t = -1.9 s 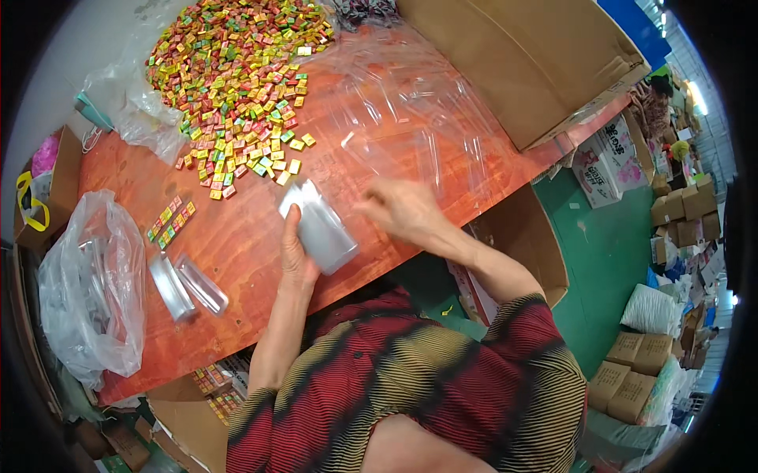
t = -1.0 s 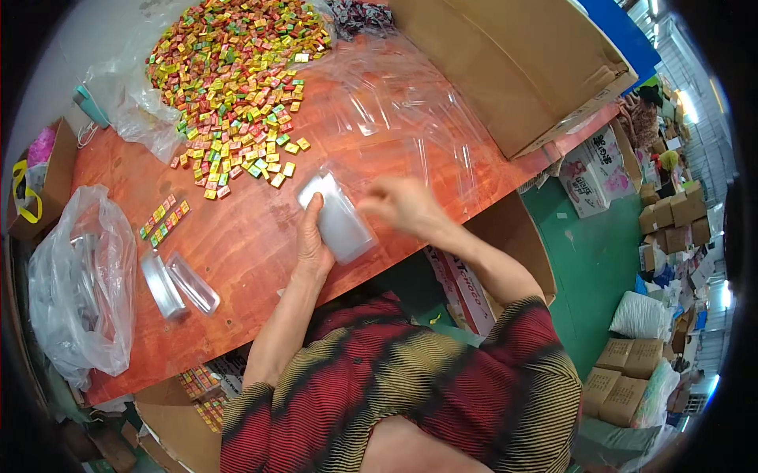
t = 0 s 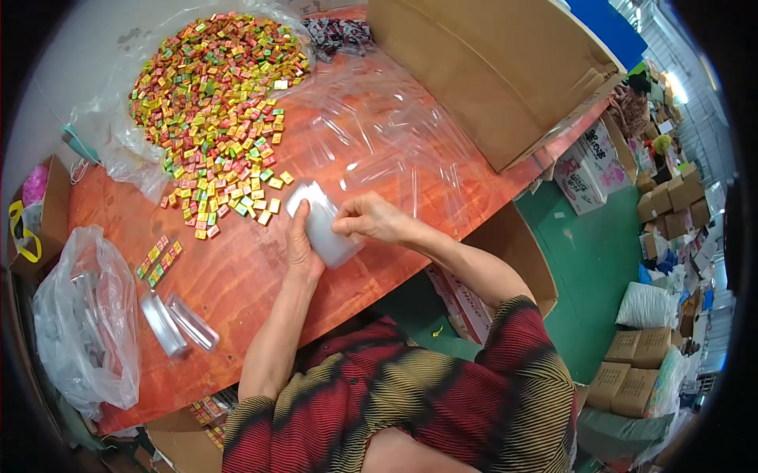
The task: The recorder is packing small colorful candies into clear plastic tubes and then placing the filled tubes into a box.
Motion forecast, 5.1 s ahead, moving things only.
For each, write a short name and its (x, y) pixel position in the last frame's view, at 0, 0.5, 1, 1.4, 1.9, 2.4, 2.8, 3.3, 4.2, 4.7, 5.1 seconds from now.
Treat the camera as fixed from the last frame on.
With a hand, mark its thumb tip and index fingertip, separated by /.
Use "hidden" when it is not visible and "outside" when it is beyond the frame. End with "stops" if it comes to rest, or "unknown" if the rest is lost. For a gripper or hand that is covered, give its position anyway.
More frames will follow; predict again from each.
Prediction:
stack of clear plastic trays: (324, 225) (314, 192) (312, 202) (308, 202) (321, 203) (305, 203) (304, 193) (301, 173) (300, 171) (299, 198) (313, 235)
left hand: (306, 203)/(315, 196) (293, 167)/(305, 164) (288, 179)/(299, 174) (290, 182)/(297, 177) (300, 179)/(308, 176) (285, 184)/(286, 178) (279, 175)/(291, 171) (284, 152)/(286, 147) (279, 152)/(291, 148) (279, 178)/(291, 172) (293, 210)/(300, 202)
right hand: (337, 228)/(343, 231) (362, 96)/(372, 95) (340, 167)/(345, 171) (319, 205)/(326, 206) (397, 109)/(410, 112) (312, 201)/(322, 205) (311, 190)/(324, 197) (332, 146)/(338, 147) (347, 108)/(352, 103) (317, 196)/(325, 204) (348, 220)/(355, 220)

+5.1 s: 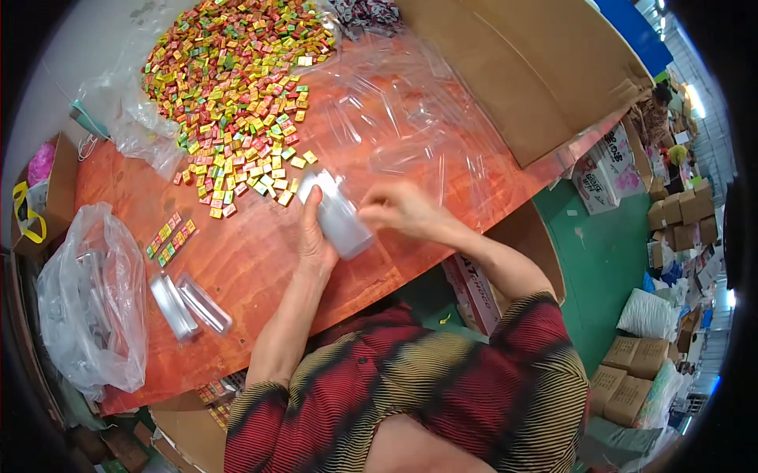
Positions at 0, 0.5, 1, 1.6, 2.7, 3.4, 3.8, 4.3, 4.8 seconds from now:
stack of clear plastic trays: (338, 215) (337, 226) (353, 223) (353, 247) (340, 234) (337, 230) (339, 231) (331, 221) (319, 209)
left hand: (319, 189)/(325, 181) (325, 203)/(329, 196) (338, 199)/(346, 192) (344, 221)/(349, 208) (325, 211)/(329, 201) (329, 208)/(329, 198) (328, 206)/(330, 198) (316, 201)/(320, 191) (308, 187)/(308, 178)
right hand: (376, 202)/(382, 203) (360, 236)/(367, 244) (390, 208)/(400, 210) (363, 244)/(371, 249) (356, 231)/(359, 232) (351, 238)/(356, 241) (440, 93)/(442, 95) (397, 98)/(399, 99) (320, 199)/(329, 204)

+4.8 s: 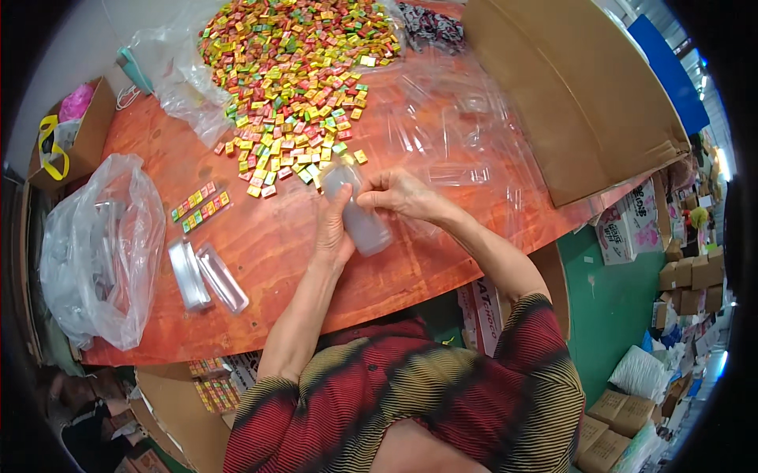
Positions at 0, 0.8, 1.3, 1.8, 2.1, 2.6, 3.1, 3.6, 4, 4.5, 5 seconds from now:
stack of clear plastic trays: (358, 210) (349, 227) (350, 231) (344, 237) (345, 233) (346, 247) (356, 238) (353, 239) (343, 241) (353, 241) (356, 246)
left hand: (352, 187)/(352, 178) (336, 204)/(341, 191) (334, 208)/(345, 199) (337, 214)/(336, 201) (337, 211)/(341, 200) (336, 225)/(344, 219) (364, 216)/(352, 207) (356, 218)/(351, 215) (338, 220)/(338, 216) (348, 219)/(346, 209) (349, 225)/(349, 214)
right hand: (362, 201)/(369, 207) (361, 207)/(375, 206) (454, 103)/(461, 99) (360, 226)/(365, 223) (424, 168)/(433, 169) (361, 250)/(369, 256) (374, 245)/(382, 235) (445, 160)/(449, 152) (353, 245)/(358, 245) (428, 166)/(436, 157) (364, 248)/(372, 254)

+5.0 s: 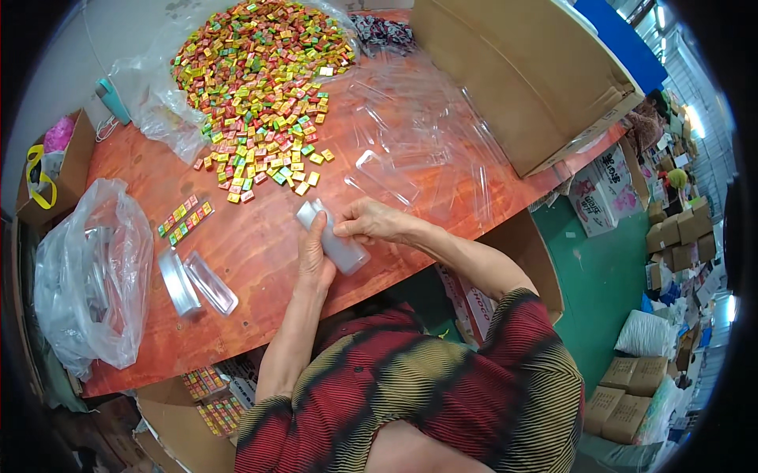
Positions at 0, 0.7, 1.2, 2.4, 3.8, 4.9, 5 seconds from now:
stack of clear plastic trays: (334, 238) (330, 233) (337, 225) (352, 229) (355, 227) (321, 219) (327, 215)
left hand: (325, 217)/(324, 210) (322, 212)/(323, 208) (336, 211)/(326, 200) (350, 213)/(349, 208) (353, 217)/(356, 208) (322, 207)/(320, 197) (323, 205)/(320, 196)
right hand: (341, 235)/(349, 241) (341, 233)/(345, 240) (365, 199)/(373, 191) (369, 224)/(374, 229) (371, 232)/(373, 235) (369, 180)/(374, 176) (391, 126)/(401, 121)

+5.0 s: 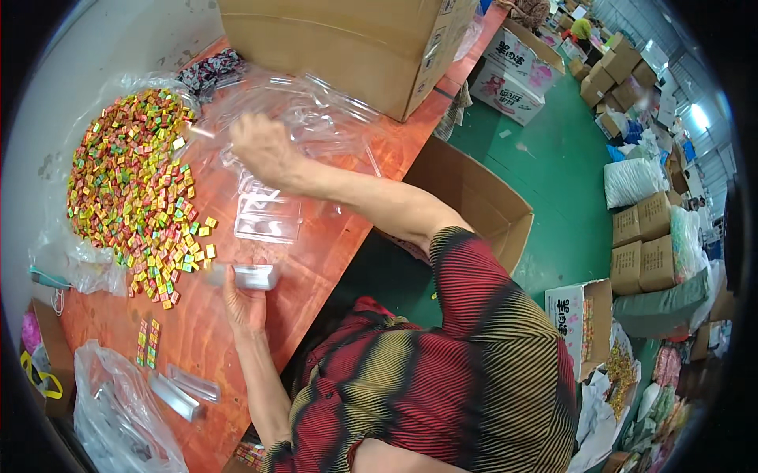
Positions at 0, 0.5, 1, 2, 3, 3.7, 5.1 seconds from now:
stack of clear plastic trays: (244, 276) (242, 280) (253, 273) (256, 269) (258, 266) (243, 267) (246, 271)
left hand: (233, 271)/(231, 262) (232, 272)/(234, 259) (246, 264)/(248, 255) (245, 266)/(251, 252) (252, 262)/(256, 246) (240, 257)/(235, 250) (243, 261)/(243, 255)
right hand: (240, 169)/(245, 158) (249, 273)/(253, 271) (264, 279)/(264, 269) (267, 265)/(276, 266) (267, 264)/(275, 265) (253, 261)/(259, 254) (239, 170)/(246, 167)

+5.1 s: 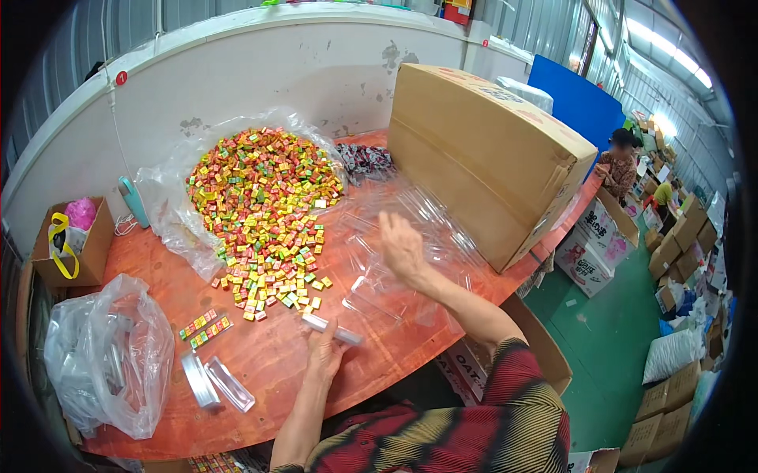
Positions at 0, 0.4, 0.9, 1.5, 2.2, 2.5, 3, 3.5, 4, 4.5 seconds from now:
stack of clear plastic trays: (332, 330) (335, 327) (323, 324) (336, 327) (339, 324) (336, 324) (330, 309) (330, 313) (326, 300) hidden
left hand: (336, 321)/(334, 317) (339, 321)/(338, 312) (338, 318)/(336, 310) (338, 321)/(339, 318) (343, 318)/(346, 310) (340, 318)/(339, 307) (339, 304)/(338, 297) (335, 313)/(334, 303) (332, 294)/(332, 291) (332, 301)/(334, 296)
right hand: (372, 254)/(379, 255) (348, 326)/(350, 329) (344, 327)/(349, 323) (396, 231)/(400, 228) (354, 330)/(358, 334) (348, 329)/(353, 335) (356, 290)/(359, 287) (347, 318)/(354, 324) (362, 241)/(370, 235) (350, 283)/(354, 283)

